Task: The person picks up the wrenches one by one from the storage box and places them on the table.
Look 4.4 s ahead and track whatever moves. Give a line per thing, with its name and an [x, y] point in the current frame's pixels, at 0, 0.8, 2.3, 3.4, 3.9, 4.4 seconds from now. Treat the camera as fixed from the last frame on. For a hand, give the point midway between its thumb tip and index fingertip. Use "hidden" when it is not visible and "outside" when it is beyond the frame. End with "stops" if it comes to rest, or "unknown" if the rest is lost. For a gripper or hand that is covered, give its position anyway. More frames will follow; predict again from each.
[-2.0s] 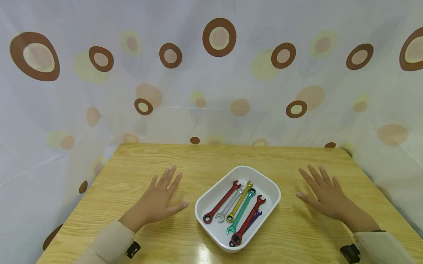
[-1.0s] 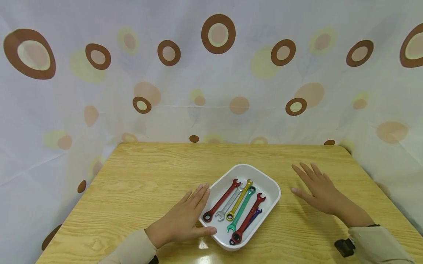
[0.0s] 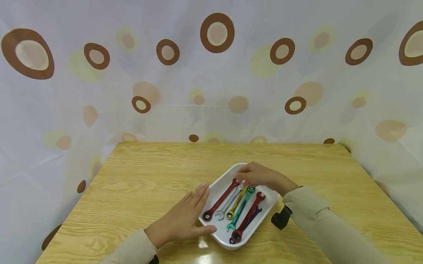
dark red ratchet wrench: [222, 199] [222, 199] [226, 202] [228, 204] [237, 195] [257, 178]
right hand: [238, 174] [223, 190] [235, 197] [236, 202] [244, 193] [261, 179]

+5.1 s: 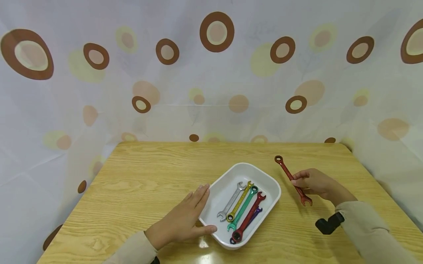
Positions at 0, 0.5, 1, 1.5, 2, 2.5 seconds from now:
dark red ratchet wrench: [292, 179] [290, 189] stops
right hand: [292, 180] [291, 190] stops

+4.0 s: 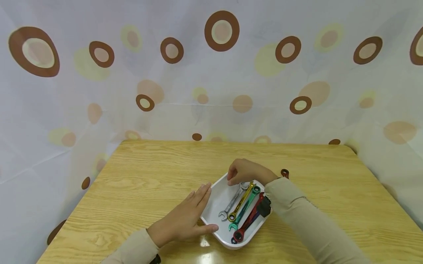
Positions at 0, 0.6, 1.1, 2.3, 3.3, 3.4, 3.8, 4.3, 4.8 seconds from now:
silver open-end wrench: [233, 201] [233, 201] [231, 204] [233, 207] [232, 200] [233, 199] [234, 190] [249, 173] [280, 166]
right hand: [233, 181] [233, 194] [236, 200] [239, 204] [234, 201] [234, 199] [234, 188] [248, 170] [279, 161]

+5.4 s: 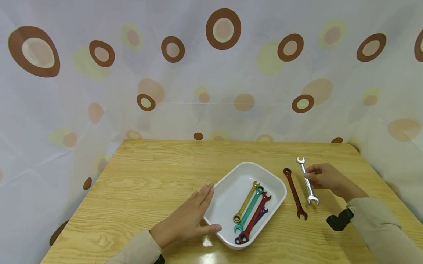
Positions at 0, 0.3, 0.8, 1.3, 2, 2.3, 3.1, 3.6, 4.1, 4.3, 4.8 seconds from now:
silver open-end wrench: [307, 180] [307, 189] [309, 192] [311, 194] [311, 193] stops
right hand: [305, 173] [306, 182] [308, 184] [309, 186] [309, 187] [310, 188] [306, 179] [275, 165] [247, 176] [241, 179] [242, 193]

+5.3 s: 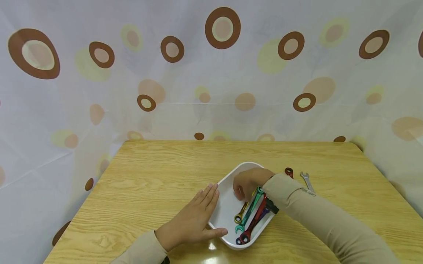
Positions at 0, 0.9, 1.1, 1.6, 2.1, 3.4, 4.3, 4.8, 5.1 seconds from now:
gold ratchet wrench: [247, 203] [247, 203] [247, 204] [246, 205] [243, 202] [243, 201] [245, 192] [248, 179] [256, 170]
right hand: [249, 198] [250, 195] [247, 194] [242, 193] [247, 192] [250, 195] [250, 190] [252, 178] [259, 170]

